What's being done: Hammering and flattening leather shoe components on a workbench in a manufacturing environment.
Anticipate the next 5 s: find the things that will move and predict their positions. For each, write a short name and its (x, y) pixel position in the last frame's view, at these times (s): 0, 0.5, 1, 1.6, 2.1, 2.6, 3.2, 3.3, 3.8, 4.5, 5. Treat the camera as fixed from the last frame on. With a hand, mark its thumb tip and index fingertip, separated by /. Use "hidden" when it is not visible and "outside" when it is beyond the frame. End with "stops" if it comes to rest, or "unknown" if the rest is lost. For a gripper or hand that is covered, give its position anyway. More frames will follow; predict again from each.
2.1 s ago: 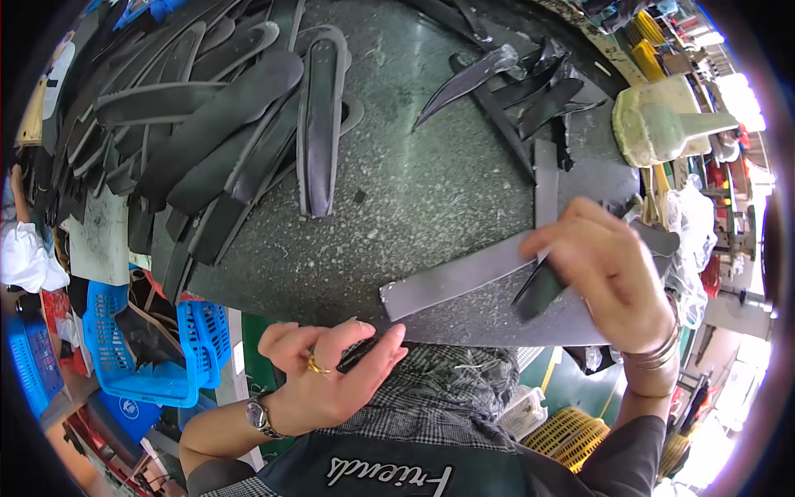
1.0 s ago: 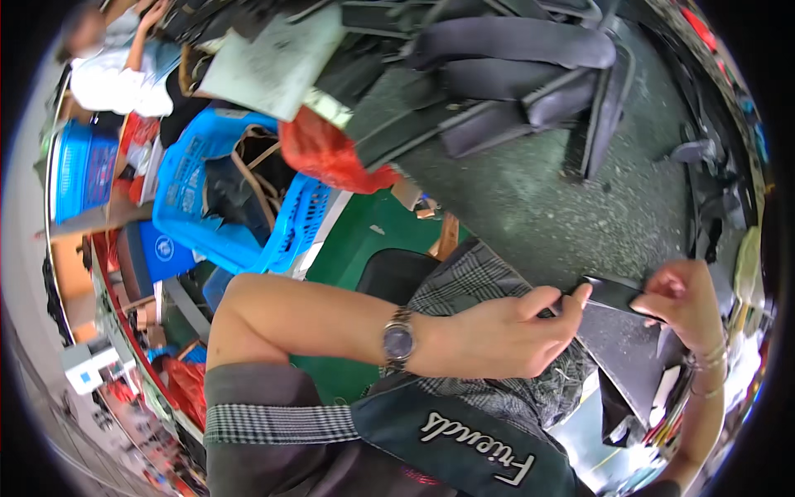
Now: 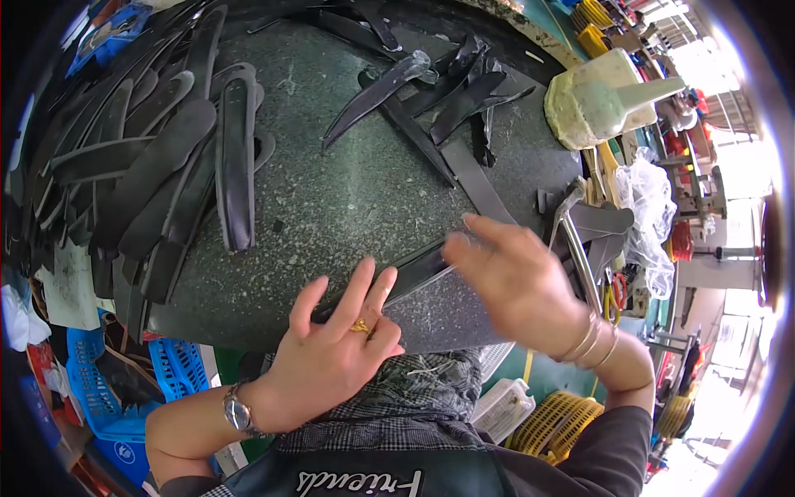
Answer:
gray leather backing strip: (420, 285) (406, 293) (111, 149) (154, 138) stops
black folded leather strip: (417, 272) (402, 280) (112, 142) (151, 129) stops
black pointed leather strip with glued end: hidden hidden hidden (390, 244) (371, 221) (410, 248) (385, 314) (427, 297) (431, 301) (411, 306) (405, 304)
metal hammer: (569, 209) (569, 209) (569, 209) (582, 214) (594, 219) (500, 134) (472, 310) (472, 330) (480, 336) (443, 357) (431, 357)
left hand: (392, 352)/(369, 320) (357, 330)/(355, 275) (248, 161)/(235, 85) (415, 385)/(415, 324) (382, 159)/(379, 155) (394, 186)/(382, 175) (344, 336)/(343, 315) (341, 340)/(344, 313) (343, 352)/(351, 327) (329, 358)/(333, 335) (328, 357)/(329, 338)
right hand: (481, 286)/(468, 249) (475, 305)/(454, 260) (452, 199)/(460, 162) (519, 207)/(518, 172) (588, 234)/(592, 218) (471, 169)/(469, 152) (448, 324)/(453, 300) (447, 340)/(449, 316) (459, 339)/(461, 310) (419, 350)/(438, 335) (408, 348)/(425, 331)

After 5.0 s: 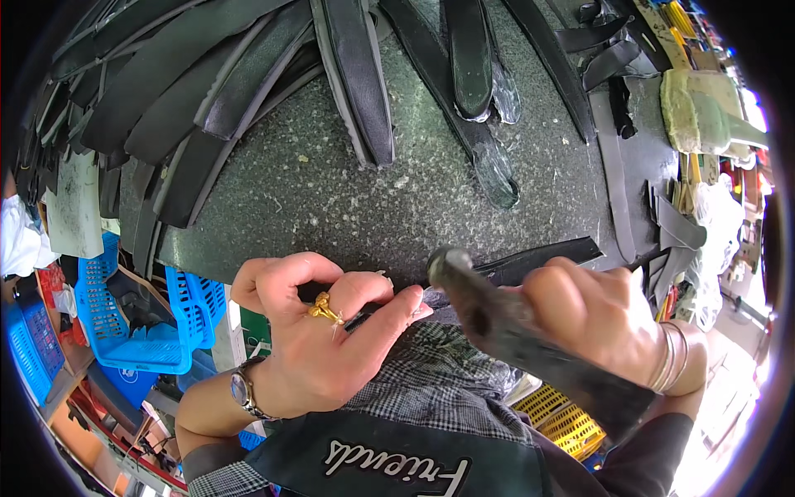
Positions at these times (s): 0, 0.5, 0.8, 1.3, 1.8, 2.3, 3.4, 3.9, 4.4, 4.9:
black pointed leather strip with glued end: (512, 268) (502, 264) (504, 261) (456, 304) (456, 306) (450, 313) (448, 318) (468, 325) stops
metal hammer: (537, 342) (526, 339) (524, 341) (547, 339) (546, 329) (538, 333) (539, 327) (546, 337) (543, 324) (542, 323)
left hand: (397, 316)/(413, 297) (390, 313)/(405, 300) (384, 316)/(402, 302) (406, 292)/(414, 257) (412, 299)/(417, 275) (403, 302)/(420, 282) (409, 308)/(417, 295) (410, 302)/(404, 269) (401, 305)/(412, 282) (410, 299)/(420, 286)
right hand: (509, 325)/(542, 311) (513, 322)/(538, 310) (520, 312)/(531, 306) (530, 318)/(557, 312) (513, 322)/(548, 304) (531, 313)/(544, 298) (529, 302)/(537, 291) (537, 311)/(552, 306) (530, 306)/(546, 291) (514, 310)/(541, 293)

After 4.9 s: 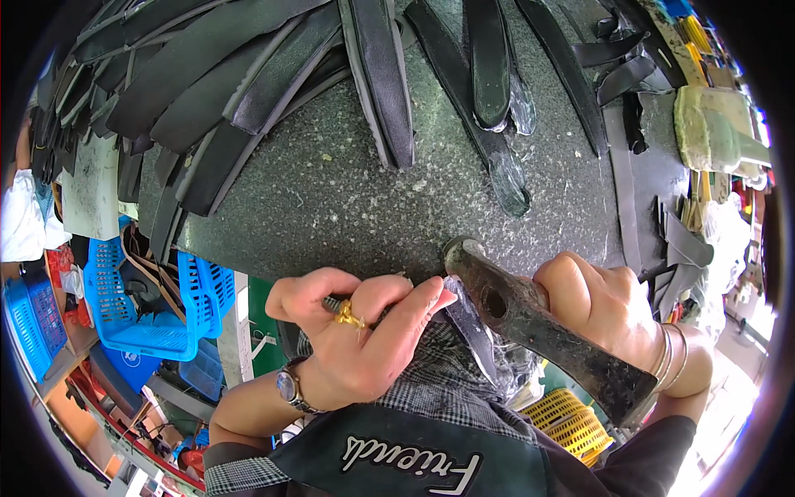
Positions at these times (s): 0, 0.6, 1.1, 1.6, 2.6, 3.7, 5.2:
black pointed leather strip with glued end: (472, 331) (472, 340) (458, 320) (460, 320) (459, 319) (463, 312) (461, 329)
metal hammer: (547, 329) (542, 335) (563, 348) (560, 332) (557, 331) (571, 329) (528, 386)
left hand: (420, 299)/(432, 286) (430, 305)/(427, 297) (445, 280)/(453, 254) (443, 289)/(452, 271) (439, 297)/(447, 279) (432, 309)/(440, 305) (449, 289)/(450, 269)
right hand: (520, 315)/(547, 300) (525, 302)/(550, 297) (565, 319)/(575, 314) (547, 322)/(572, 305) (544, 310)/(574, 306) (554, 305)/(577, 295) (546, 355)/(560, 361)

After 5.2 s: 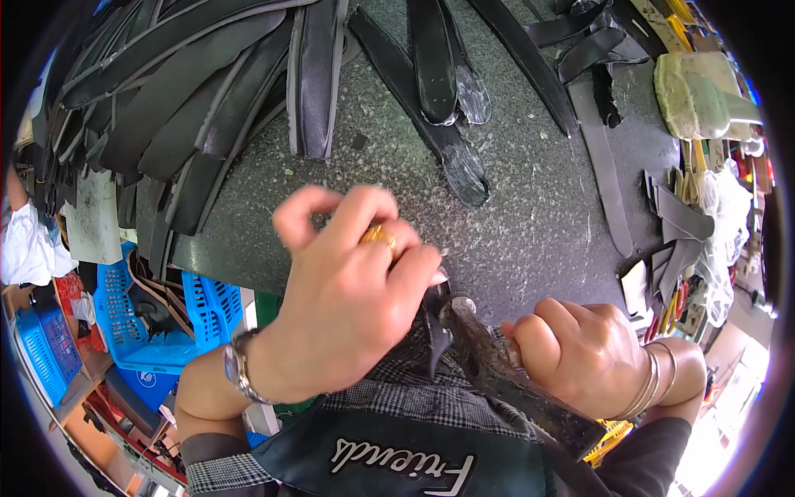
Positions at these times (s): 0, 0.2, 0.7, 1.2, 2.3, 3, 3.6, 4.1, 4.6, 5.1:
black pointed leather strip with glued end: (437, 323) (434, 292) (420, 290) (423, 290) (428, 291) (421, 289) (432, 285) (418, 286) hidden hidden
metal hammer: (515, 379) (498, 400) (504, 374) (509, 372) (513, 363) (513, 357) (513, 362) (508, 359) (479, 360) (495, 348)
left hand: (426, 285)/(422, 265) (419, 278)/(402, 264) (344, 256)/(367, 236) (359, 303)/(373, 298) (410, 296)/(405, 266) (369, 261)/(387, 241) (402, 280)/(410, 256) (386, 234)/(379, 219) (396, 246)/(389, 248) (387, 274)/(389, 248)
right hand: (533, 347)/(546, 352) (521, 352)/(534, 357) (518, 344)/(528, 345) (523, 341)/(533, 342) (518, 335)/(529, 336) (517, 334)/(528, 332) (521, 340)/(532, 338) (516, 339)/(526, 337) (494, 347)/(509, 335) (499, 341)/(500, 288)

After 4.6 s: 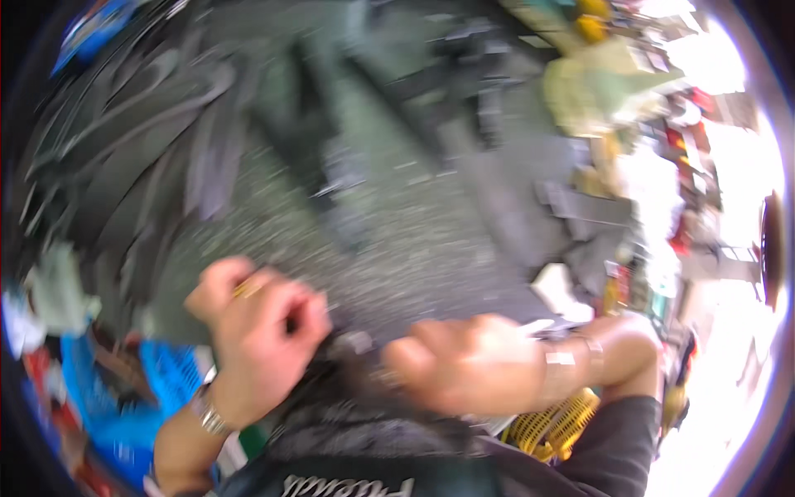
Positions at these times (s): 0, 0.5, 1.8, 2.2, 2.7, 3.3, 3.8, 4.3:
black pointed leather strip with glued end: hidden hidden (342, 362) (350, 361) (344, 358) (355, 362) (356, 367) (359, 368)
metal hammer: (391, 391) (398, 378) (419, 362) (419, 342) (421, 341) (404, 350) (402, 347) (397, 349)
left hand: (299, 305)/(290, 308) (298, 331)/(290, 308) (304, 342)/(303, 324) (316, 333)/(299, 316) (298, 345)/(278, 319) (306, 346)/(304, 330) (297, 351)/(291, 329) (299, 354)/(310, 337)
right hand: (404, 377)/(412, 364) (403, 371)/(387, 325) (389, 339)/(401, 326) (385, 352)/(402, 321) (394, 341)/(405, 322) (380, 349)/(391, 322) (385, 335)/(384, 317) (385, 333)/(378, 318)

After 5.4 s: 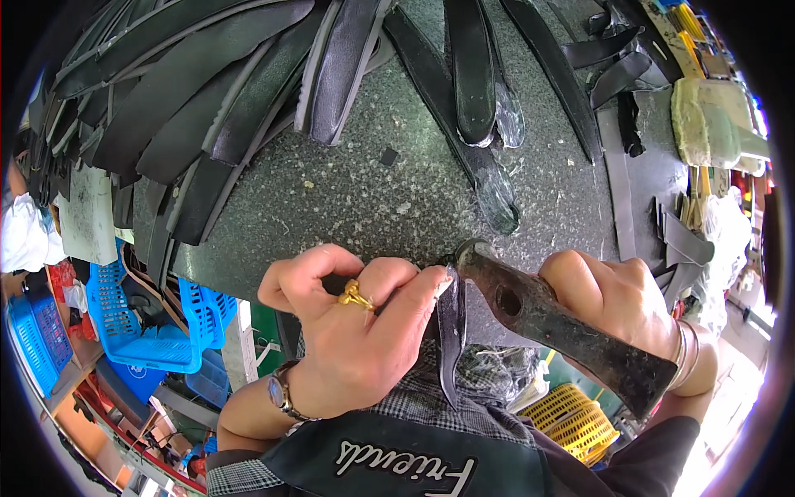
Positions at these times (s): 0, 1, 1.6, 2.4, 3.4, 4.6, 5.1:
black pointed leather strip with glued end: (451, 333) (450, 331) (447, 336) (441, 331) (438, 337) (467, 270) (468, 265)
metal hammer: (559, 326) (545, 335) (536, 337) (565, 311) (562, 320) (563, 333) (562, 328)
left hand: (424, 285)/(431, 273) (413, 299)/(423, 280) (424, 300)/(424, 282) (435, 295)/(434, 264) (427, 317)/(439, 302) (434, 264)/(443, 253) (436, 252)/(449, 244)
right hand: (529, 313)/(557, 295) (529, 312)/(543, 292) (533, 301)/(550, 288) (553, 308)/(556, 290) (524, 304)/(554, 276) (535, 321)/(565, 297) (539, 316)/(563, 297)

